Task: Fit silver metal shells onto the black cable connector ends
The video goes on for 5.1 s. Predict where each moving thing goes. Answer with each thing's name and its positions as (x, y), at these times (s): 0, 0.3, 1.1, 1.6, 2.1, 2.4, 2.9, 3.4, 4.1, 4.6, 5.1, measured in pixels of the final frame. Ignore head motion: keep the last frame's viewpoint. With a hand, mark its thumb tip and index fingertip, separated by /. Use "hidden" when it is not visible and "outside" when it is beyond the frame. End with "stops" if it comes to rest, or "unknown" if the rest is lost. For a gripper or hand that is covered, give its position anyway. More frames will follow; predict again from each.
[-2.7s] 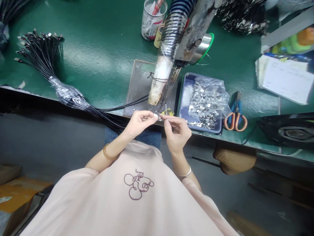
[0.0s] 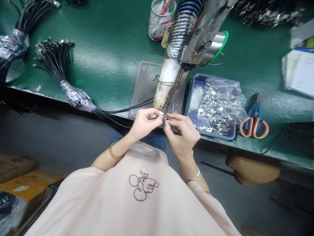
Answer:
black cable with connector end: (153, 117) (153, 120) (154, 127) (157, 132) (152, 122) (154, 123) (156, 126) (152, 124) (152, 116) (151, 119) (150, 134)
thin solder wire: hidden hidden hidden (197, 86) (199, 82) (190, 97) (179, 101) (181, 108) (178, 100) (181, 101) (211, 118)
silver metal shell: (165, 117) (165, 119) (164, 126) hidden hidden hidden hidden hidden hidden hidden hidden
silver metal shell: hidden hidden hidden hidden (202, 114) (194, 117) (168, 120) (165, 121) (164, 116) (163, 118) hidden
left hand: (164, 118)/(162, 120) (165, 121)/(163, 124) (164, 127)/(160, 132) (168, 136)/(162, 142) (167, 126)/(161, 126) (164, 125)/(159, 124) (161, 126)/(159, 129) (162, 123)/(164, 124) (165, 118)/(162, 119) (165, 119)/(159, 121) (163, 138)/(157, 140)
right hand: (166, 121)/(165, 125) (169, 121)/(167, 123) (166, 127)/(166, 131) (193, 109)/(192, 110) (200, 114)/(202, 118) (192, 118)/(192, 119) (170, 120)/(168, 128) (187, 122)/(189, 116) (167, 120)/(166, 123) (166, 123)/(166, 128) (220, 137)/(217, 137)

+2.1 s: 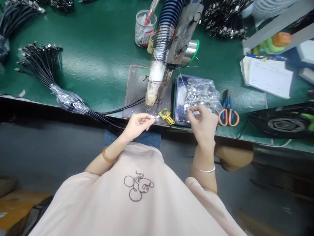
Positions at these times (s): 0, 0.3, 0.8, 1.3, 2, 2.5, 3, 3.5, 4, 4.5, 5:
black cable with connector end: (146, 119) (148, 121) (150, 123) (146, 122) (146, 114) (145, 117) (145, 131) hidden hidden hidden hidden
black cable with connector end: (136, 103) (136, 103) (136, 103) (136, 103) (136, 103) (136, 103) (136, 103) (141, 101) (149, 127) (147, 123) (146, 124)
thin solder wire: (183, 82) (177, 95) (168, 98) (170, 104) (167, 98) (169, 99) (196, 110) (188, 86) (189, 83) (170, 99) (169, 100)
silver metal shell: (188, 109) (182, 112) (160, 117) (157, 118) (156, 113) (155, 115) hidden hidden hidden hidden hidden
silver metal shell: hidden hidden hidden hidden hidden hidden hidden hidden (200, 115) (168, 117) (164, 116)
left hand: (160, 122)/(154, 123) (157, 121)/(152, 121) (154, 123)/(152, 125) (155, 120)/(156, 121) (158, 114)/(155, 116) (157, 116)/(152, 118) (157, 134)/(152, 137) (139, 102)/(142, 102) (154, 129)/(151, 131) (160, 122)/(158, 124) (161, 124)/(155, 127)
right hand: (187, 110)/(189, 114) (180, 113)/(180, 115) (162, 116)/(160, 124) (177, 116)/(178, 111) (159, 116)/(159, 119) (158, 120)/(159, 123) (204, 125)/(202, 125) (196, 122)/(199, 122) (200, 114)/(204, 115) (170, 119)/(170, 122) (166, 118)/(164, 121)

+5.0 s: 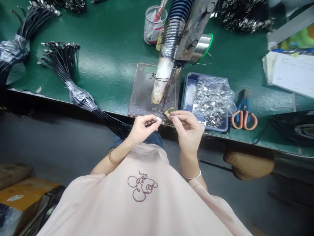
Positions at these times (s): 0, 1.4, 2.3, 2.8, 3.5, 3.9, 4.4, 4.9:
black cable with connector end: (150, 123) (150, 123) (150, 117) (150, 117) (151, 112) (151, 111) (151, 115) (152, 112)
thin solder wire: (176, 98) (170, 104) (173, 102) (173, 101) (176, 97) (174, 96) (175, 98) hidden
silver metal shell: (169, 115) (161, 123) (162, 118) (162, 116) (162, 112) (162, 111) (163, 115) (163, 113)
left hand: (166, 123)/(160, 126) (168, 126)/(158, 130) (163, 119)/(159, 122) (163, 117)/(160, 120) (164, 112)/(160, 115) (163, 111)/(160, 115) (162, 116)/(160, 119) (160, 113)/(160, 116)
right hand: (171, 117)/(170, 120) (165, 123)/(160, 124) (164, 122)/(162, 123) (171, 119)/(170, 120) (165, 116)/(161, 118) (164, 115)/(160, 118) (166, 118)/(165, 120) (166, 117)/(166, 119)

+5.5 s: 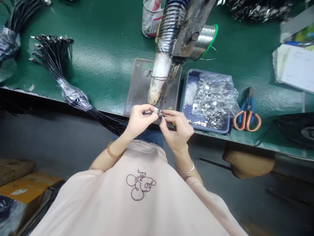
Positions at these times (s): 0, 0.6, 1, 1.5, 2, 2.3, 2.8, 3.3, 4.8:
black cable with connector end: (148, 113) (147, 119) (146, 119) (148, 115) (148, 115) (148, 115) (147, 119) (154, 130) (150, 121)
thin solder wire: hidden (171, 97) hidden hidden hidden hidden (172, 96) (185, 84) (176, 97)
left hand: (156, 114)/(157, 116) (162, 117)/(155, 123) (163, 118)/(158, 123) (159, 114)/(156, 117) (159, 113)/(156, 115) (158, 114)/(156, 116) (159, 118)/(155, 123) (163, 132)/(163, 135) (156, 120)/(151, 125)
right hand: (162, 117)/(162, 121) (163, 117)/(164, 121) (165, 116)/(165, 118) (161, 117)/(160, 120) (162, 115)/(160, 118) (161, 117)/(159, 121) (171, 119)/(172, 121) (187, 106)/(185, 106) (168, 119)/(167, 120)

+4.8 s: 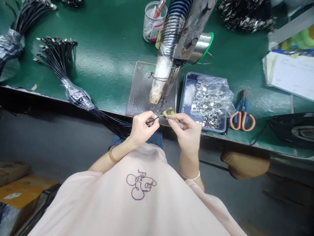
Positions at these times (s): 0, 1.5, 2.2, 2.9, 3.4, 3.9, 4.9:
black cable with connector end: (152, 121) (151, 123) (148, 118) (148, 114) (148, 118) (138, 126) hidden
thin solder wire: (176, 97) (175, 102) (174, 98) (174, 95) (175, 98) (206, 99) (200, 80)
silver metal shell: (167, 117) (163, 121) (161, 116) (160, 111) (160, 116) hidden hidden
left hand: (157, 120)/(153, 125) (159, 123)/(158, 126) (162, 115)/(158, 120) (160, 111)/(157, 115) (160, 114)/(157, 119) (146, 122)/(148, 127) (162, 124)/(156, 121)
right hand: (169, 119)/(168, 119) (163, 121)/(162, 124) (164, 120)/(164, 123) (163, 114)/(163, 118) (163, 119)/(163, 123) (217, 115)/(218, 119) (203, 116)/(206, 118)

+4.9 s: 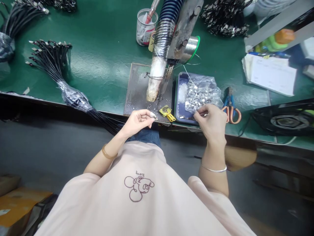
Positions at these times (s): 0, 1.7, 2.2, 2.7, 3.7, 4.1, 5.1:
bundle of black cables with metal connectors: hidden outside outside (277, 196) (175, 166) (137, 154) (74, 177)
thin solder wire: (190, 80) (187, 54) (187, 54) (187, 54) (187, 54) (187, 54) hidden
right hand: (196, 112)/(198, 114) outside unknown

